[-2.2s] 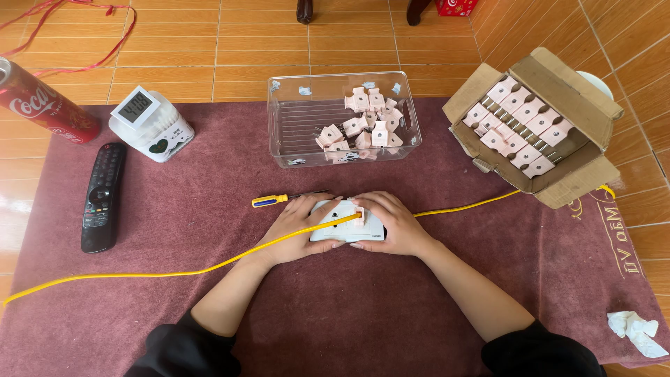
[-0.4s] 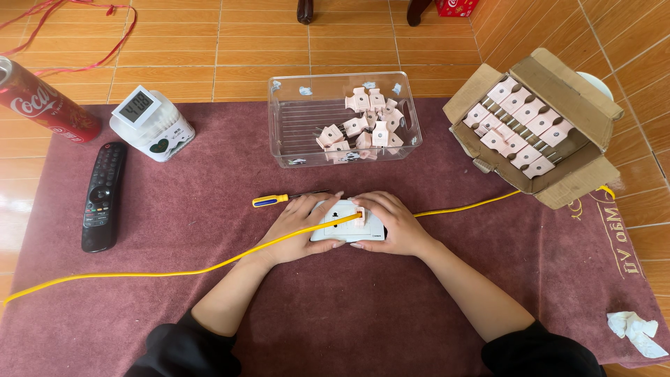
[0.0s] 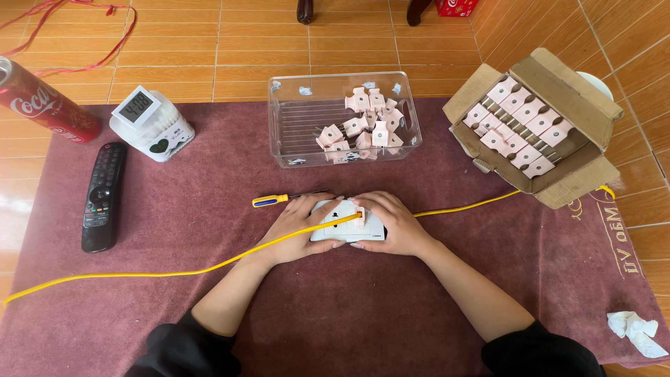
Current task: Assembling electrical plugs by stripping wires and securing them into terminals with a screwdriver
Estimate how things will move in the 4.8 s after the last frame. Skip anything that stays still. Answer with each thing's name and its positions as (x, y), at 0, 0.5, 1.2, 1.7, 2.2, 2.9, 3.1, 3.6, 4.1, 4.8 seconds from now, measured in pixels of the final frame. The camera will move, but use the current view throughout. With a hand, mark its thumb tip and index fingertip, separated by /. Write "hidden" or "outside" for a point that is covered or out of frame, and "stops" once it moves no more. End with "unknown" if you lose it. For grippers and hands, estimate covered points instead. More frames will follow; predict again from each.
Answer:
white socket box with cord: (347, 221) (347, 221) (347, 221) (347, 221) (347, 221) (347, 221) (347, 221) (347, 221) (348, 223) (452, 188)
pink electrical plug: (360, 217) (360, 217) (360, 217) (360, 217) (360, 217) (360, 217) (360, 217) (360, 217) (357, 216) (331, 194)
long yellow cable: (194, 272) (194, 272) (194, 272) (194, 272) (194, 272) (194, 272) (194, 272) (194, 272) (191, 276) (171, 262)
left hand: (338, 247)/(338, 200) (339, 247)/(338, 197) (338, 247)/(339, 199) (339, 247)/(339, 199) (338, 246)/(337, 196) (338, 247)/(338, 199) (338, 246)/(337, 197) (337, 247)/(337, 196) (352, 259)/(359, 234) (349, 230)/(340, 191)
right hand: (357, 245)/(354, 202) (357, 244)/(354, 202) (357, 245)/(354, 202) (357, 244)/(355, 202) (357, 244)/(354, 202) (357, 245)/(355, 202) (357, 245)/(354, 202) (357, 245)/(354, 202) (355, 244)/(357, 204) (438, 207)/(465, 179)

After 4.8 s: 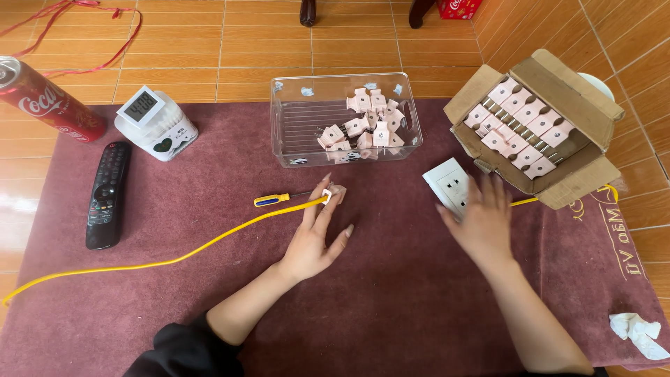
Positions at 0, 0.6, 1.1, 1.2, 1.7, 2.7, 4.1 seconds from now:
yellow-handled screwdriver: (285, 197) (285, 197) (285, 197) (286, 197) (293, 187) (313, 215) (311, 208)
pink electrical plug: (333, 195) (346, 198) (362, 187) (361, 187) (362, 192) (368, 199) (368, 201)
long yellow cable: (174, 261) (184, 258) (190, 246) (189, 249) (191, 248) (195, 249) (195, 252)
left hand: (350, 231)/(342, 192) (356, 256)/(359, 202) (289, 199)/(287, 183) (282, 203)/(284, 185) (284, 193)/(295, 174) (310, 201)/(318, 195) (314, 206)/(319, 195)
right hand: (439, 209)/(466, 181) (355, 188)/(350, 201) (369, 185)/(361, 182) (369, 185)/(358, 183) (373, 188)/(355, 177) (366, 205)/(369, 182) (366, 204)/(366, 189)

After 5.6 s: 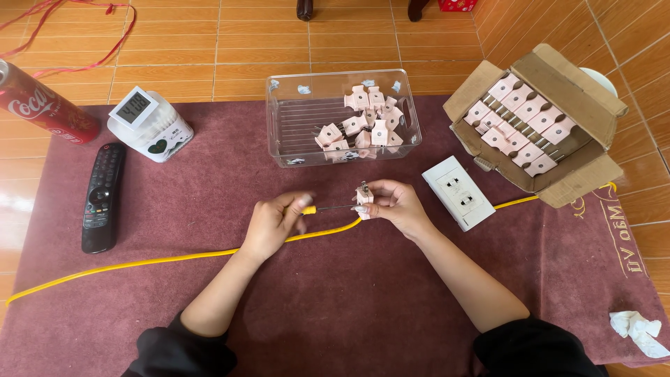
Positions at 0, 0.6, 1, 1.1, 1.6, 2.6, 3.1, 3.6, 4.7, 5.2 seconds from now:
yellow-handled screwdriver: (310, 210) (312, 206) (311, 210) (306, 208) (323, 229) (325, 232) (326, 232) (309, 205) stops
pink electrical plug: (364, 201) (365, 202) (364, 201) (364, 199) (364, 199) (385, 192) stops
left hand: (307, 202)/(313, 200) (310, 207)/(318, 196) (311, 207)/(310, 213) (313, 214)/(302, 213) (325, 233)/(329, 224) (326, 231)/(329, 225) (326, 230)/(330, 223) (311, 214)/(310, 196) (310, 215)/(321, 211) (306, 211)/(317, 204)
right hand: (363, 206)/(364, 188) (364, 204)/(367, 187) (364, 203)/(366, 186) (365, 202)/(366, 185) (366, 198)/(361, 183) (377, 193)/(374, 180) (369, 192)/(372, 182) (376, 183)/(377, 178) (369, 191)/(368, 186) (371, 190)/(370, 185)

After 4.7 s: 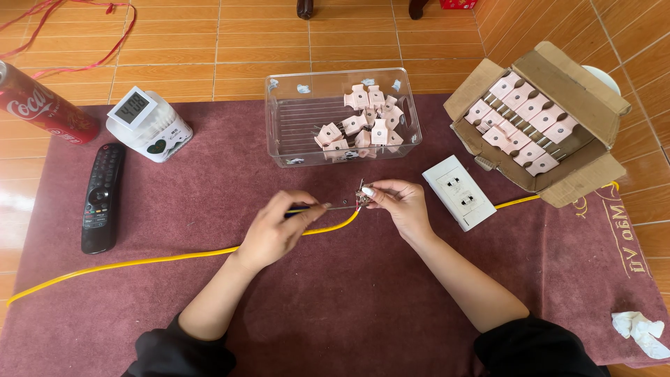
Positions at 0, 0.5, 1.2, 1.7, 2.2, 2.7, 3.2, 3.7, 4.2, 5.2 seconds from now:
yellow-handled screwdriver: (313, 209) (312, 204) (312, 203) (307, 208) (304, 206) (316, 220) (319, 228) (303, 204) (307, 207) (306, 209)
left hand: (311, 214)/(322, 210) (306, 210)/(318, 203) (307, 212)/(318, 204) (303, 197)/(311, 203) (313, 216)/(304, 217) (317, 225)/(323, 219) (319, 233)/(324, 223) (308, 211)/(308, 199) (307, 210)/(310, 201) (302, 201)/(307, 207)

